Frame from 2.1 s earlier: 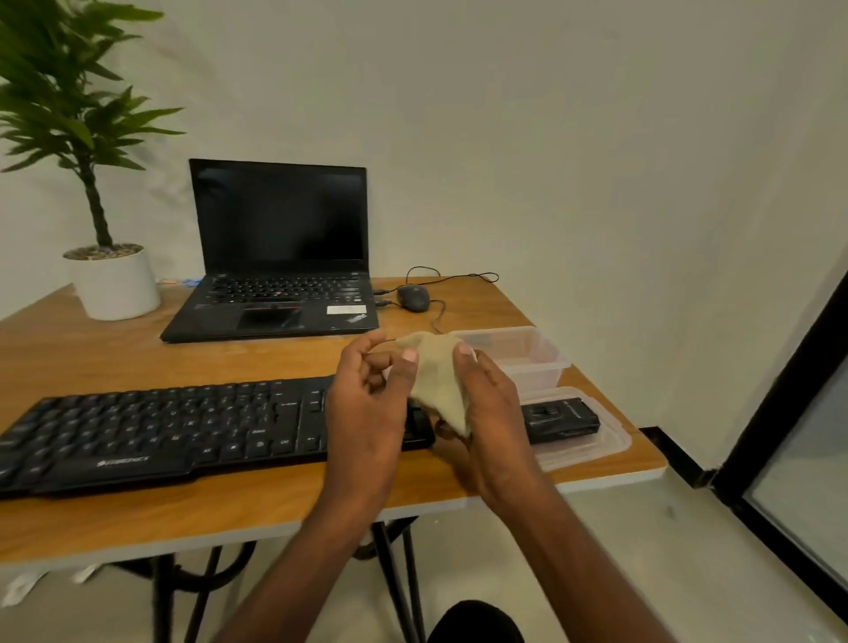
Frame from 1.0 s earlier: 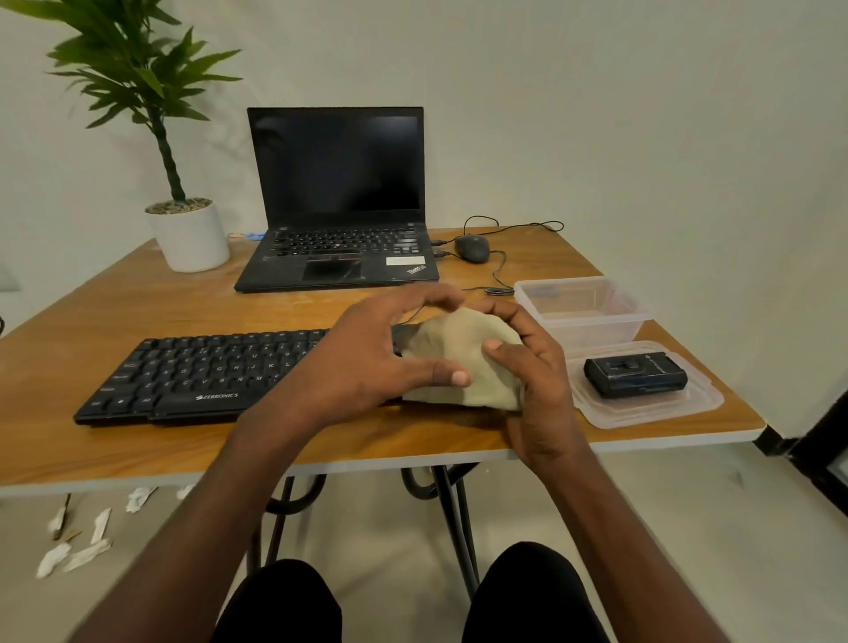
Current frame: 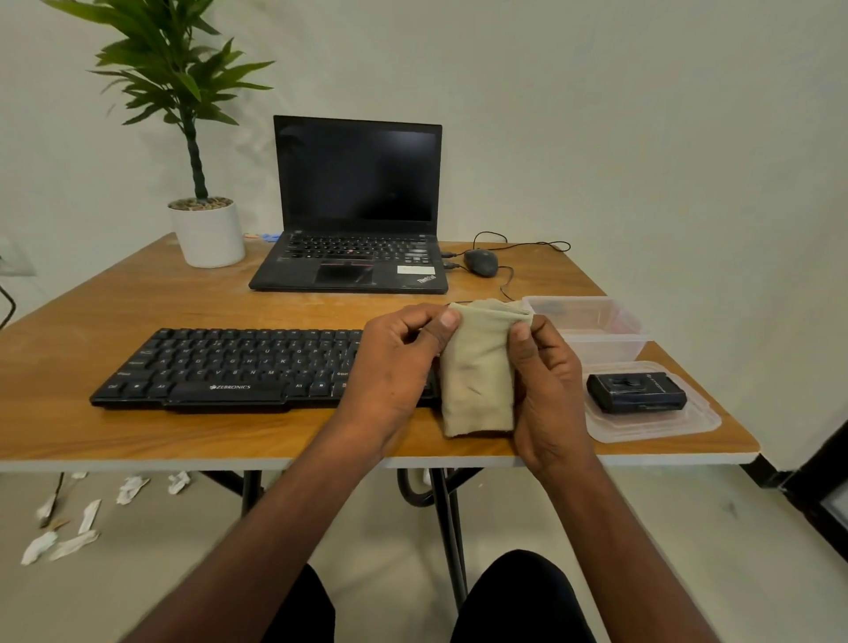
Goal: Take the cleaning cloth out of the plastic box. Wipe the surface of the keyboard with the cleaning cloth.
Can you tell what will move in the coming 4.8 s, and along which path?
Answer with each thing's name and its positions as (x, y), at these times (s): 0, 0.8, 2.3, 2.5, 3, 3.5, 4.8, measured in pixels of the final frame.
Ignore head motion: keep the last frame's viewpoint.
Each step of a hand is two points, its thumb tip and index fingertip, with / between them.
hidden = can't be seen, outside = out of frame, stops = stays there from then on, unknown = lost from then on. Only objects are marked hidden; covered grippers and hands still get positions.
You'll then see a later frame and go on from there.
beige cleaning cloth: (478, 367) (469, 371) (156, 314) (181, 332) (183, 310) (164, 335) (202, 328)
left hand: (451, 314)/(466, 314) (428, 304)/(432, 292) (169, 407)/(154, 294) (167, 407)/(149, 288) (169, 408)/(150, 292) (170, 404)/(152, 296) (166, 405)/(164, 306)
right hand: (513, 327)/(494, 314) (480, 343)/(480, 320) (158, 324)/(149, 317) (189, 328)/(171, 323) (189, 318)/(176, 304) (185, 342)/(163, 327) (221, 335)/(193, 328)

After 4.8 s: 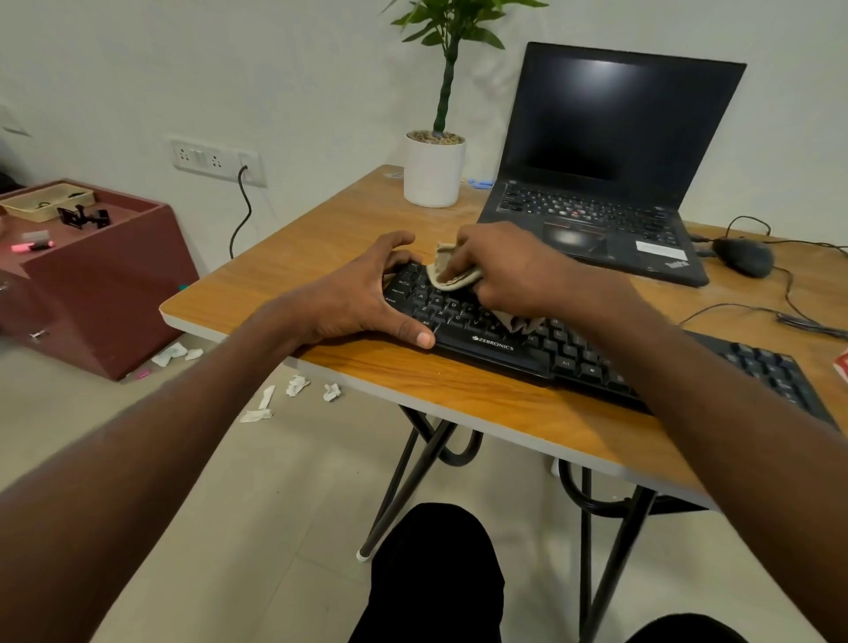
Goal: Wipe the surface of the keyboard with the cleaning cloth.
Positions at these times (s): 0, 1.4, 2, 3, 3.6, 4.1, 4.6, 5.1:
beige cleaning cloth: (453, 273) (448, 270) (468, 265) (492, 284) (514, 293) (561, 291) (554, 286) (589, 282)
left hand: (428, 347)/(419, 242) (429, 342)/(412, 239) (428, 341)/(416, 247) (433, 344)/(423, 251) (464, 334)/(439, 254) (505, 342)/(457, 263) (503, 340)/(455, 268) (502, 340)/(456, 277)
right hand: (472, 284)/(443, 271) (479, 282)/(444, 271) (487, 271)/(463, 260) (518, 302)/(486, 272) (542, 310)/(514, 278) (568, 303)/(554, 273) (574, 300)/(558, 279) (606, 310)/(583, 280)

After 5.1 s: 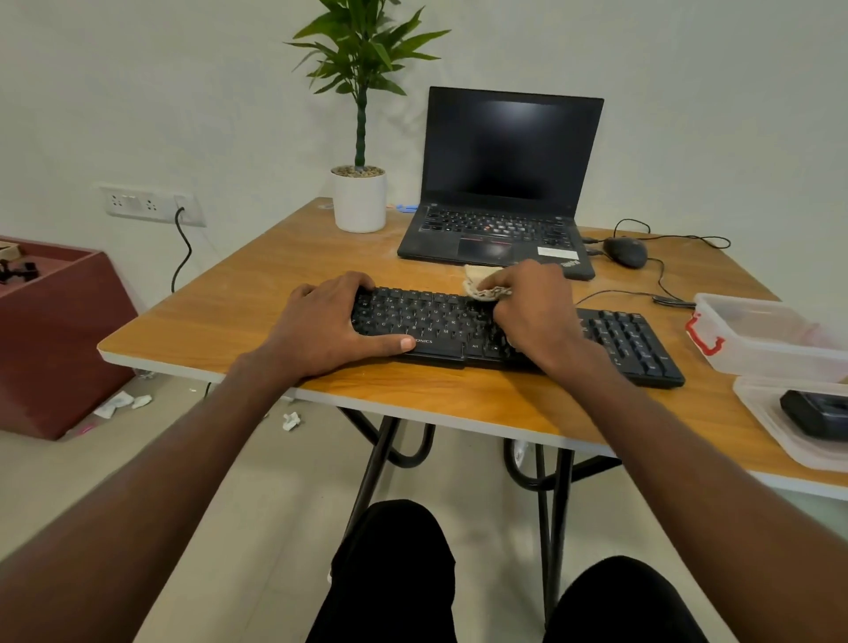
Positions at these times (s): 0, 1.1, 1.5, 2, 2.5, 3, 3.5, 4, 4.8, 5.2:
beige cleaning cloth: (485, 284) (512, 305) (511, 303) (601, 311) (582, 313) (603, 308) (635, 310) (640, 315) (624, 318) (599, 314)
left hand: (412, 338)/(376, 291) (408, 338)/(374, 289) (409, 338)/(374, 289) (415, 306)/(387, 280) (516, 311)/(493, 294) (506, 310)/(493, 299) (502, 309)/(491, 299) (500, 312)/(489, 297) (500, 312)/(490, 294) (502, 313)/(489, 290)
right hand: (500, 305)/(481, 283) (541, 319)/(517, 301) (533, 322)/(511, 296) (603, 305)/(582, 275) (591, 320)/(576, 293) (620, 311)/(610, 288) (648, 307)/(638, 289) (653, 314)/(642, 296) (642, 327)/(628, 306) (616, 337)/(593, 309)

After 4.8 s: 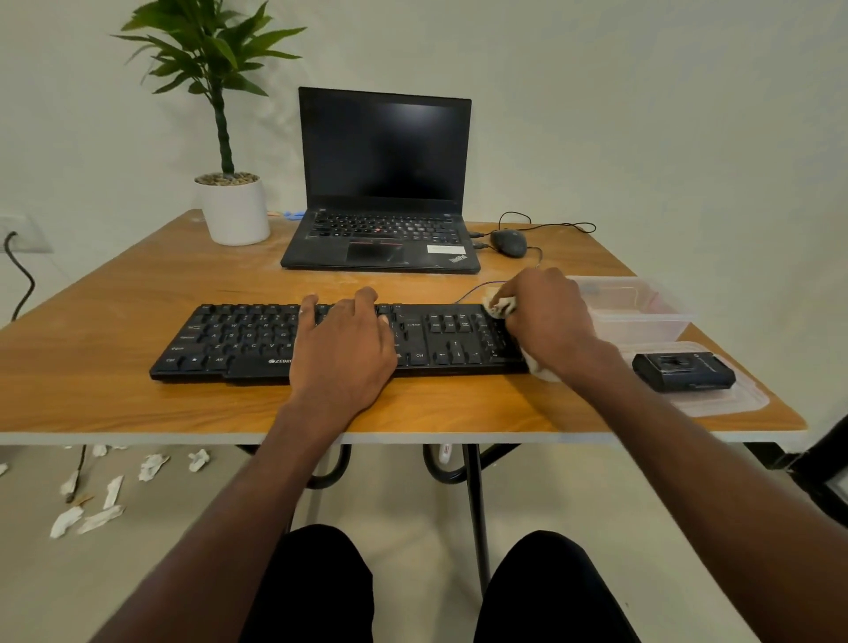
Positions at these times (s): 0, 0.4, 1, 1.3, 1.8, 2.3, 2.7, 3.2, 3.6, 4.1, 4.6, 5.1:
beige cleaning cloth: (501, 306) (478, 306) (513, 320) (429, 328) (395, 316) (383, 329) (350, 311) (313, 315) (239, 295) (221, 301) (202, 315) (202, 313)
left hand: (382, 316)/(373, 297) (383, 316)/(371, 293) (398, 302)/(386, 282) (381, 279)/(388, 275) (349, 294)/(343, 272) (353, 335)/(362, 286) (333, 275)/(326, 278) (276, 278)/(276, 285) (192, 383)/(177, 288) (212, 384)/(194, 292) stops
right hand: (516, 313)/(503, 295) (495, 325)/(472, 301) (502, 297)/(501, 277) (435, 295)/(427, 292) (404, 254)/(400, 231) (385, 299)/(385, 276) (356, 271)/(354, 281) (290, 308)/(300, 290) (227, 294)/(226, 273) (221, 302)/(204, 290) (213, 320)/(193, 308) (208, 318)/(182, 309)

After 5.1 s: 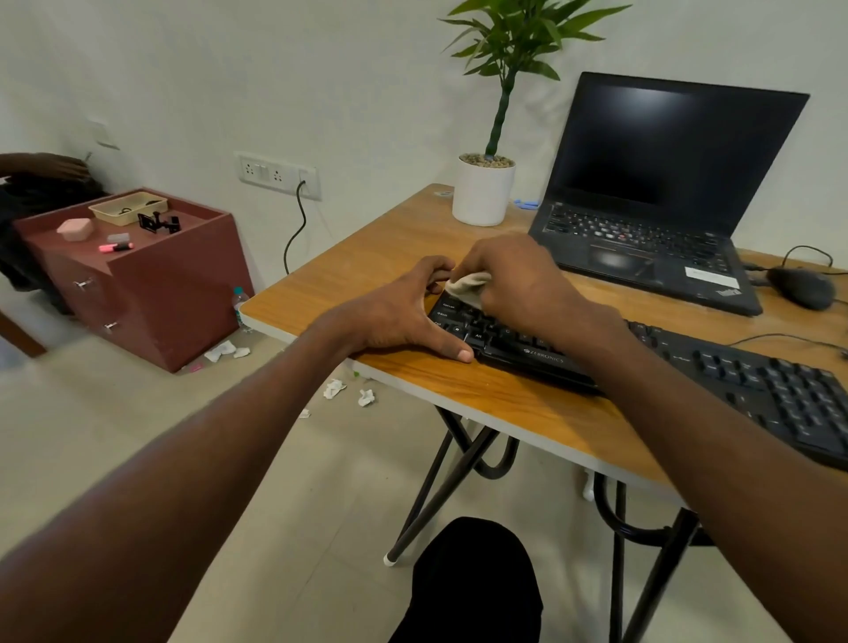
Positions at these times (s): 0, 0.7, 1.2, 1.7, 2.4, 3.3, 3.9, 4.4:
beige cleaning cloth: (466, 288) (477, 282) (476, 308) (505, 307) (496, 309) (505, 319) (530, 313) (584, 325)
left hand: (465, 358)/(455, 268) (464, 358)/(454, 268) (465, 360)/(455, 268) (463, 360)/(456, 269) (456, 362)/(459, 273) (475, 361)/(477, 278) stops
right hand: (471, 294)/(451, 280) (474, 293)/(464, 280) (485, 318)/(459, 301) (512, 308)/(498, 293) (507, 320)/(481, 298) (518, 328)/(492, 314) (540, 323)/(517, 306) (593, 330)/(582, 314)

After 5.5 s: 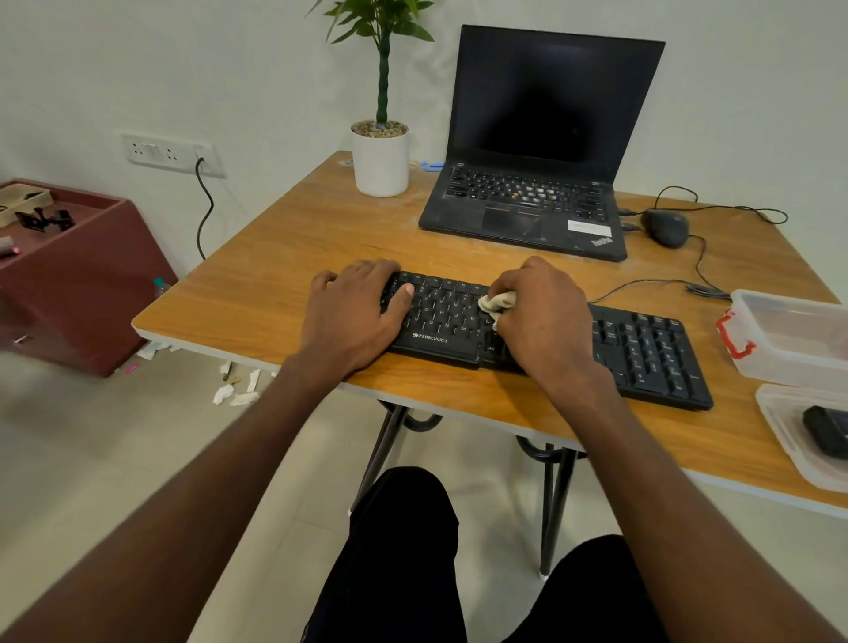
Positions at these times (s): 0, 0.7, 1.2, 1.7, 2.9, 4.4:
beige cleaning cloth: (497, 304) (499, 315) (502, 311) (540, 316) (540, 322) (569, 323)
left hand: (405, 283)/(397, 271) (395, 285)/(396, 274) (394, 284)/(395, 274) (392, 284)/(395, 274) (438, 277)/(422, 276) (500, 310)/(494, 294)
right hand: (493, 309)/(484, 287) (506, 314)/(487, 302) (504, 323)/(485, 306) (540, 321)/(521, 309) (533, 330)/(519, 311) (571, 333)/(548, 311)

